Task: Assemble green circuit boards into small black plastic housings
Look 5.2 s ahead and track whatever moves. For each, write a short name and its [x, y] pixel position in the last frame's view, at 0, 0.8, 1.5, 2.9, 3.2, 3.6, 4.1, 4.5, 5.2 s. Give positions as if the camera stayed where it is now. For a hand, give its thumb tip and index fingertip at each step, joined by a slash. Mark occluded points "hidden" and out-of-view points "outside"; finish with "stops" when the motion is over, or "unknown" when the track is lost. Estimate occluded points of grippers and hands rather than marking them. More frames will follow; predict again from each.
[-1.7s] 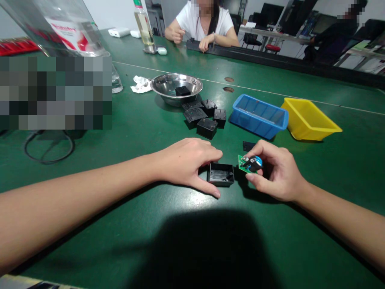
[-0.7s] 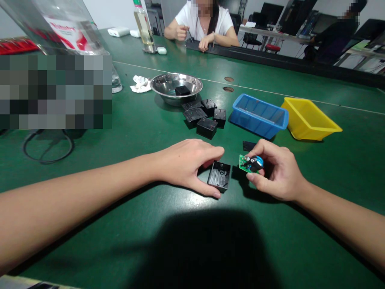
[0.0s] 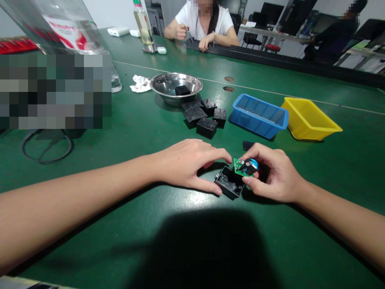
small black plastic housing: [230, 182] [226, 176] [224, 173] [222, 172] [219, 176] [217, 177] [216, 174] [217, 175] [221, 172]
left hand: [224, 196]/[225, 169] [224, 189]/[209, 172] [223, 196]/[206, 170] [222, 192]/[231, 164] [221, 199]/[223, 165] [222, 200]/[219, 170] [222, 209]/[213, 166] [217, 204]/[225, 162] [213, 185]/[233, 163]
right hand: [242, 180]/[243, 169] [247, 177]/[251, 169] [246, 183]/[248, 173] [236, 181]/[234, 167] [236, 182]/[233, 167] [240, 180]/[238, 169] [241, 180]/[241, 170] stops

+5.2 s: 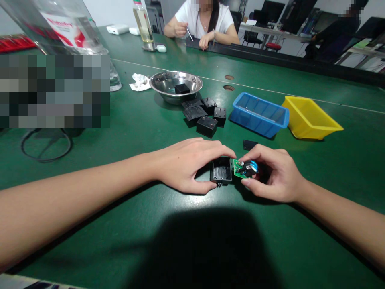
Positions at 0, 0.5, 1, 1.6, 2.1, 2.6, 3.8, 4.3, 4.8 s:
small black plastic housing: [221, 171] [221, 170] [223, 164] [220, 160] [216, 157] [218, 153] [213, 159] stops
green circuit board: [245, 169] [244, 168] [246, 161] [246, 158] [245, 156] [243, 152] [231, 157] stops
left hand: [214, 184]/[234, 162] [223, 184]/[223, 165] [224, 174]/[220, 161] [219, 171]/[217, 156] [211, 164]/[220, 150] [215, 162]/[220, 148] [220, 166]/[229, 158] stops
right hand: [242, 180]/[242, 169] [240, 180]/[240, 169] [241, 172]/[242, 161] [241, 169]/[242, 161] [239, 167]/[239, 156] [239, 163]/[237, 152] unknown

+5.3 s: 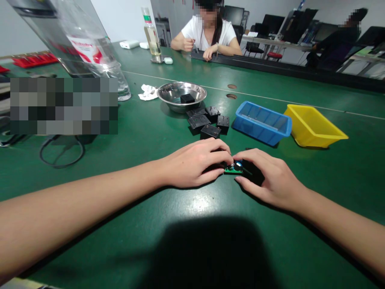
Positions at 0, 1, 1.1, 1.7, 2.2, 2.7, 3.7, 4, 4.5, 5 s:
small black plastic housing: [215, 166] [220, 158] [220, 158] [222, 159] [222, 158] [220, 168] [226, 172] [227, 168] [226, 166] [223, 163]
green circuit board: [234, 167] [240, 163] [240, 163] [243, 163] [247, 161] [244, 163] [238, 169] [239, 170] [238, 169] [235, 165]
left hand: [225, 170]/[230, 168] [221, 164]/[221, 154] [221, 165]/[222, 154] [219, 167]/[226, 154] [221, 168]/[227, 152] [221, 181]/[226, 164] [226, 185]/[229, 168] [227, 182]/[230, 165] [228, 180]/[231, 163] [224, 174]/[229, 157]
right hand: [239, 178]/[233, 164] [243, 171]/[240, 161] [244, 171]/[241, 161] [246, 171]/[238, 157] [250, 168]/[246, 154] [248, 172]/[245, 156] [242, 178]/[240, 169] [237, 177]/[239, 165] [239, 175]/[243, 170] [239, 176]/[239, 165]

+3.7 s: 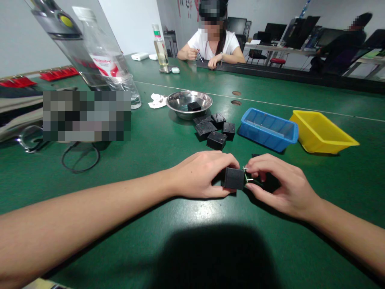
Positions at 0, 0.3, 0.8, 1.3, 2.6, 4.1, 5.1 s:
small black plastic housing: [233, 178] [235, 174] [234, 172] [230, 169] [234, 176] [237, 181] [238, 185]
green circuit board: [247, 176] [247, 176] [246, 176] [242, 171] [246, 179] [253, 183] [245, 186]
left hand: [233, 191]/[237, 174] [234, 188]/[238, 171] [236, 186]/[238, 170] [231, 180]/[236, 163] [230, 183]/[239, 169] [236, 192]/[239, 176] [240, 197]/[240, 180]
right hand: [249, 185]/[248, 176] [245, 184]/[246, 171] [246, 181]/[250, 177] [247, 182]/[247, 171] [251, 181]/[252, 185] [260, 187]/[259, 192] [252, 191]/[252, 194]

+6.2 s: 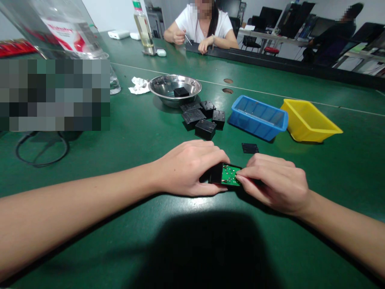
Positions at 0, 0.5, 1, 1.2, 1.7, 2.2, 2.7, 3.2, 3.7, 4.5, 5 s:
small black plastic housing: [225, 174] [225, 174] [219, 143] [216, 140] [217, 141] [225, 168] [222, 167] [223, 166] [227, 166] [231, 174] [231, 174]
green circuit board: [231, 175] [229, 174] hidden hidden hidden [227, 166] [224, 165] [225, 163] [227, 164] [232, 172] [230, 171]
flat black plastic lid: [250, 149] [250, 149] [250, 149] [250, 149] [250, 149] [249, 149] [245, 153] [242, 154] [244, 154] [240, 154] [244, 164]
left hand: [228, 189]/[227, 169] [227, 188]/[227, 169] [224, 140]/[216, 139] [220, 130]/[216, 139] [221, 136]/[214, 135] [221, 177]/[225, 167] [222, 174]/[224, 166] [227, 190]/[220, 166] [219, 175]/[229, 165] [224, 182]/[220, 182] [223, 179]/[225, 165]
right hand: [237, 179]/[236, 182] [239, 179]/[235, 181] [249, 154]/[247, 154] [249, 154]/[247, 156] [250, 152]/[249, 156] [250, 153]/[245, 148] [245, 158]/[240, 151] [244, 159]/[239, 153] [244, 159]/[241, 153] [248, 155]/[245, 156] [251, 164]/[247, 166]

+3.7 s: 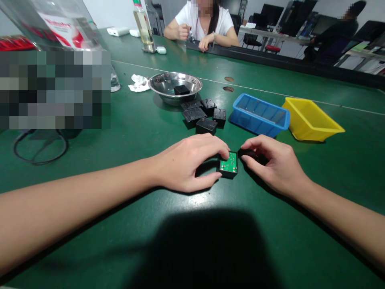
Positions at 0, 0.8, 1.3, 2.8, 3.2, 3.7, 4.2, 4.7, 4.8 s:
small black plastic housing: [229, 165] [233, 173] [232, 173] [231, 170] [231, 170] [233, 170] [234, 161] [227, 138] [226, 137]
green circuit board: [229, 162] [233, 170] [232, 170] hidden hidden hidden hidden hidden hidden
flat black plastic lid: [245, 153] [242, 152] [247, 162] [232, 166] [232, 167] [233, 167] [233, 158] [227, 135] [226, 134]
left hand: [220, 173]/[230, 163] [226, 181]/[222, 180] [224, 178]/[226, 164] [223, 175]/[224, 162] [223, 176]/[225, 162] [225, 177]/[227, 167] [222, 173]/[231, 172] [218, 163]/[230, 148] [218, 163]/[231, 145]
right hand: [245, 157]/[242, 151] [250, 153]/[246, 154] [252, 162]/[249, 164] [242, 175]/[239, 171] [243, 174]/[238, 173] [240, 178]/[233, 173] [239, 164]/[225, 155] [241, 163]/[231, 153] [240, 165]/[231, 161]

